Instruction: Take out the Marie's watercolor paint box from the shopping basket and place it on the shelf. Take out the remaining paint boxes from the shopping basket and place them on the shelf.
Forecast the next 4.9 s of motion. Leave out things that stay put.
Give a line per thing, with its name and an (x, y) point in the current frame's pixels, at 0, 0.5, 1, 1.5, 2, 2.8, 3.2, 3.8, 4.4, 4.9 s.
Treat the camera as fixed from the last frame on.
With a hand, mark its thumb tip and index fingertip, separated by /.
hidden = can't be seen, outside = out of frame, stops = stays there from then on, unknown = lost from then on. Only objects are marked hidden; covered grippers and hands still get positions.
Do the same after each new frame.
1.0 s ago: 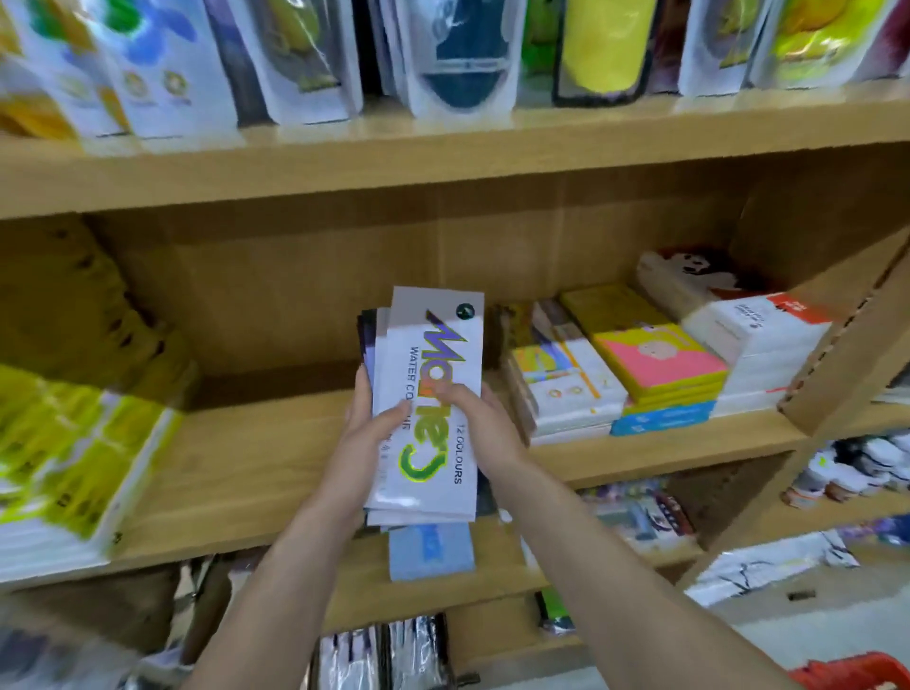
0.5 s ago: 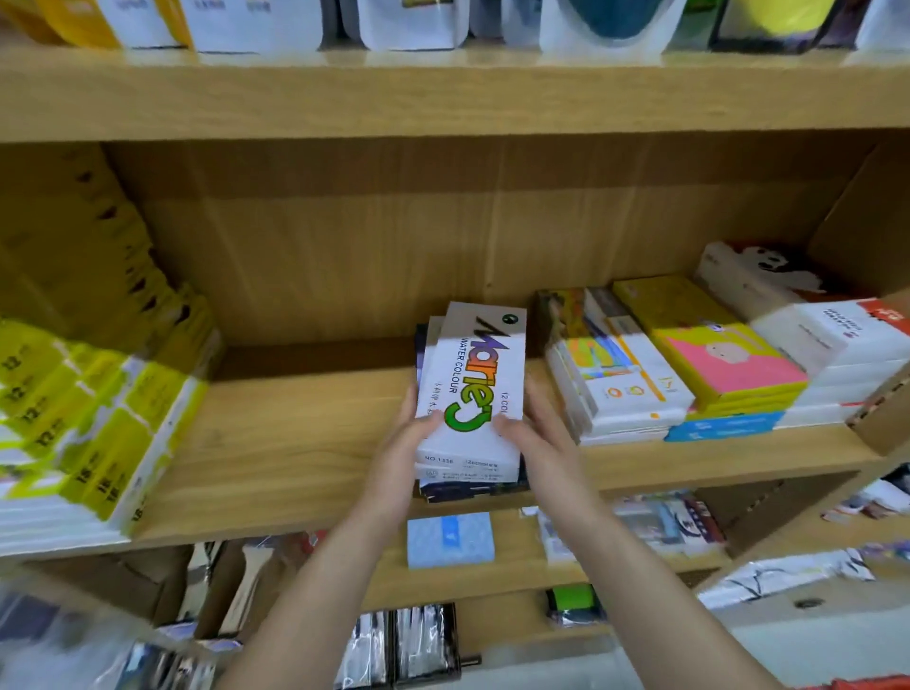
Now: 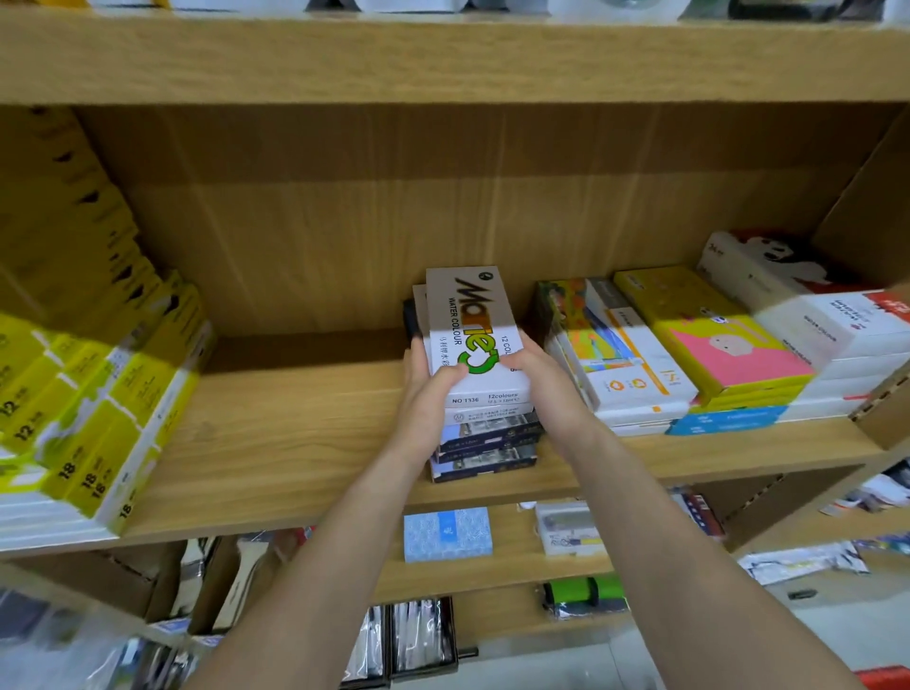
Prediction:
stack of paint boxes with white Marie's watercolor box on top: (473, 353) (473, 351) (472, 352) (531, 347) stops
square paint box with orange and pastel artwork: hidden hidden hidden hidden outside outside outside outside (669, 595) (365, 444)
left hand: (467, 370)/(457, 341) (465, 464)/(418, 366) (459, 485)/(430, 383) (520, 454)/(481, 353) (604, 547)/(567, 467) outside/(748, 689) outside/(749, 688) outside (661, 626)/(666, 625) (313, 540)/(236, 465)
right hand: (501, 362)/(481, 337) (501, 426)/(519, 375) (483, 468)/(507, 395) (564, 449)/(585, 427) (649, 526)/(663, 503) outside outside outside outside/(838, 680) (409, 481)/(427, 433)

